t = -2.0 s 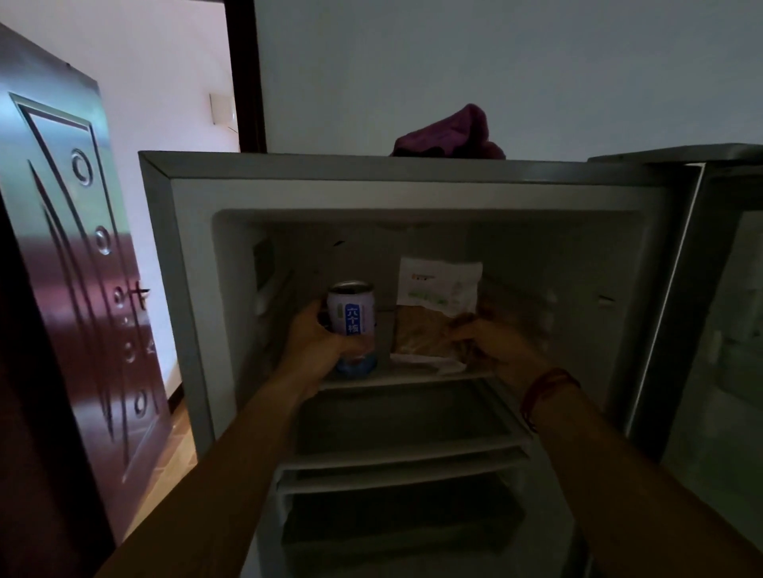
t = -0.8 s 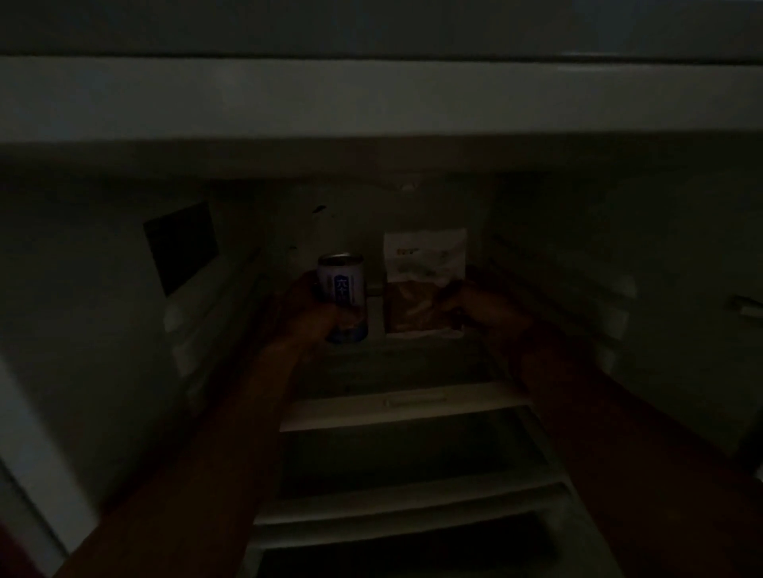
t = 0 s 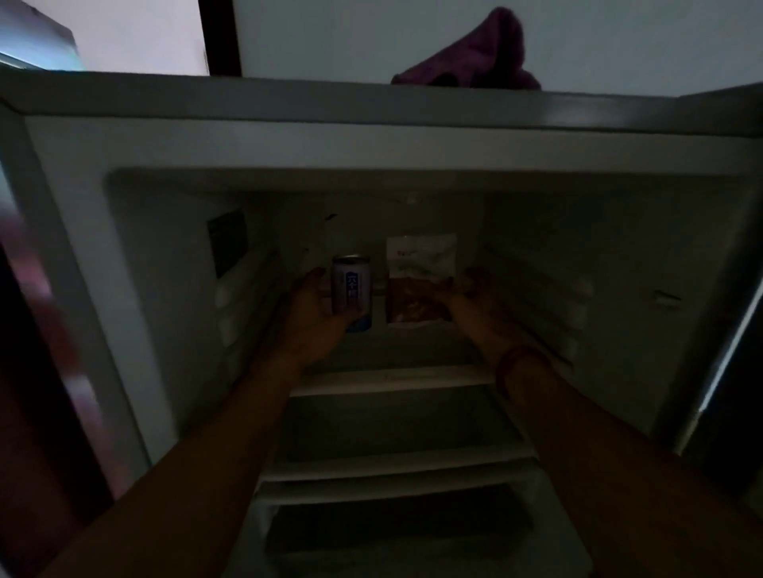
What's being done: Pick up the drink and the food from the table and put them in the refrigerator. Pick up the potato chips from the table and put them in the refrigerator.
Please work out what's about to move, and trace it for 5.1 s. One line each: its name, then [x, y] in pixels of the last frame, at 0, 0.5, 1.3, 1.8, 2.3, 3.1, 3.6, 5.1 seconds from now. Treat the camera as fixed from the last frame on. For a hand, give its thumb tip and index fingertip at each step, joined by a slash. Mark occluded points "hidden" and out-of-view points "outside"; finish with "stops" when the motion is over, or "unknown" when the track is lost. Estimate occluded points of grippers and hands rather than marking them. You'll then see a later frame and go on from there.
left hand: [362, 307]/[331, 271] [367, 349]/[320, 288] [386, 422]/[332, 333] outside/[242, 473] unknown
right hand: [431, 281]/[452, 266] [440, 348]/[466, 293] [441, 396]/[463, 319] outside/[468, 428] unknown

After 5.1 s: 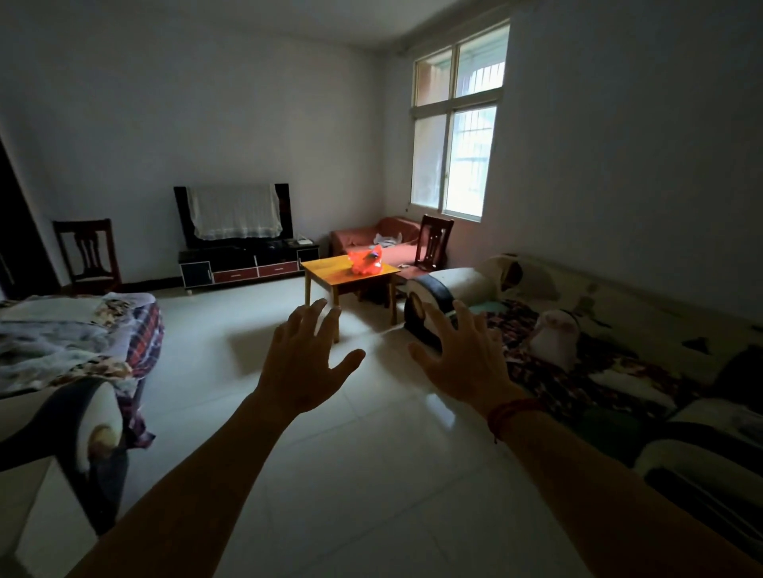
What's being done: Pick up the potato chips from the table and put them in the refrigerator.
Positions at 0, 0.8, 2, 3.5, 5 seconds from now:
left hand: [361, 351]/[335, 316] [371, 324]/[349, 299] [367, 253]/[356, 244] [363, 230]/[358, 227] [358, 232]/[355, 233]
right hand: [411, 342]/[429, 299] [410, 315]/[423, 285] [389, 253]/[396, 238] [378, 234]/[383, 226] [368, 236]/[372, 232]

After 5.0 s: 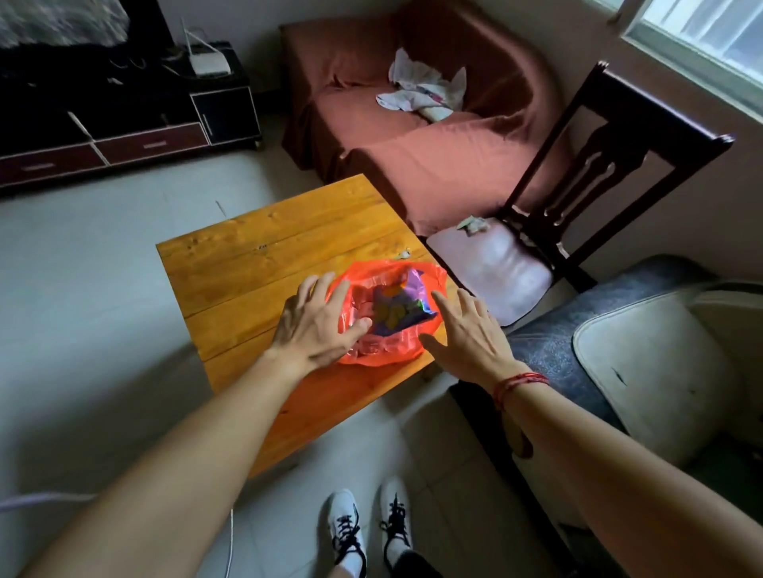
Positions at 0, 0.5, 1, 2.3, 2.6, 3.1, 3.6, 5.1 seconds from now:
blue Lay's potato chip bag: [401, 304] [401, 304] [401, 304] [385, 313] [383, 289] [394, 135] outside outside
left hand: [366, 319]/[346, 282] [379, 298]/[358, 275] [394, 298]/[377, 289] [372, 296]/[370, 315] [373, 288]/[363, 288] [362, 164]/[361, 132] outside outside
right hand: [419, 335]/[437, 288] [408, 306]/[420, 273] [400, 291]/[417, 276] [396, 309]/[398, 309] [396, 293]/[400, 281] [420, 140]/[413, 131] outside outside

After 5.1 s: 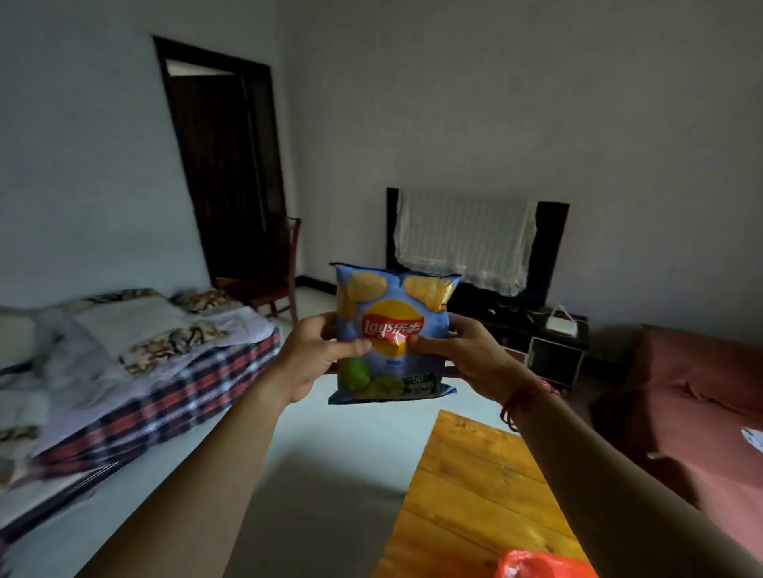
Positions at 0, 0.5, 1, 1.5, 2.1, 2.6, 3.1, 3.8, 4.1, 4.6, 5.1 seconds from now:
blue Lay's potato chip bag: [391, 335] [35, 408] outside hidden hidden hidden hidden hidden hidden hidden hidden
left hand: [369, 344]/[366, 323] outside outside unknown
right hand: [410, 341]/[411, 325] [64, 407]/[72, 382] outside unknown

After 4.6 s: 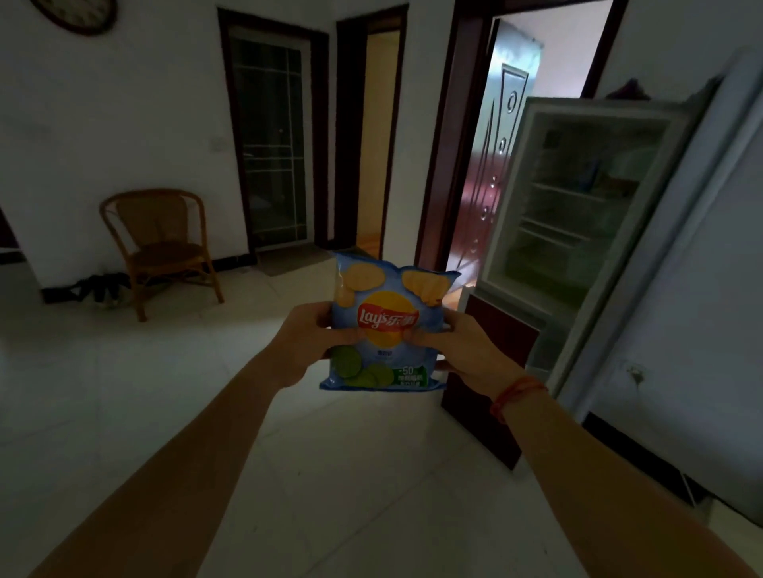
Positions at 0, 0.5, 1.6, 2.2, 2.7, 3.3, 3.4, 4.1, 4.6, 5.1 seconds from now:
blue Lay's potato chip bag: [386, 324] [384, 257] [434, 217] [507, 236] [539, 254] [542, 220] [545, 213] [565, 203] [592, 211] [595, 224]
left hand: [364, 332]/[362, 310] [368, 260]/[369, 247] [424, 218]/[429, 215] [500, 237]/[509, 237] [533, 255]/[550, 258] [542, 224]/[560, 222] [551, 223]/[562, 215] [573, 205]/[592, 197] [601, 212]/[617, 201] [606, 228]/[608, 221]
right hand: [406, 332]/[408, 313] [395, 261]/[399, 253] [439, 222]/[447, 215] [512, 245]/[523, 242] [542, 266]/[559, 267] [543, 234]/[564, 232] [546, 224]/[567, 222] [574, 209]/[593, 216] [604, 216]/[632, 222] [608, 235]/[634, 236]

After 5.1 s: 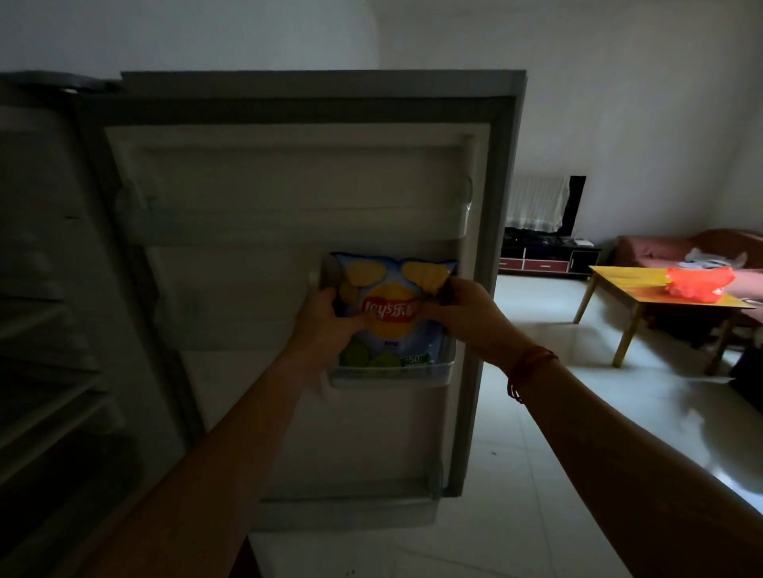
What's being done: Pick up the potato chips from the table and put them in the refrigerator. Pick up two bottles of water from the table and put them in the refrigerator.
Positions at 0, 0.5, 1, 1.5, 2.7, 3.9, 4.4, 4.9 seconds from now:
left hand: [372, 312]/[361, 305] [368, 314]/[356, 303] [365, 319]/[349, 293] [368, 368]/[322, 302] [556, 432]/[519, 347] outside outside outside
right hand: [416, 308]/[420, 288] [408, 304]/[418, 295] [421, 317]/[429, 300] [419, 364]/[447, 295] [649, 462]/[692, 391] outside outside outside

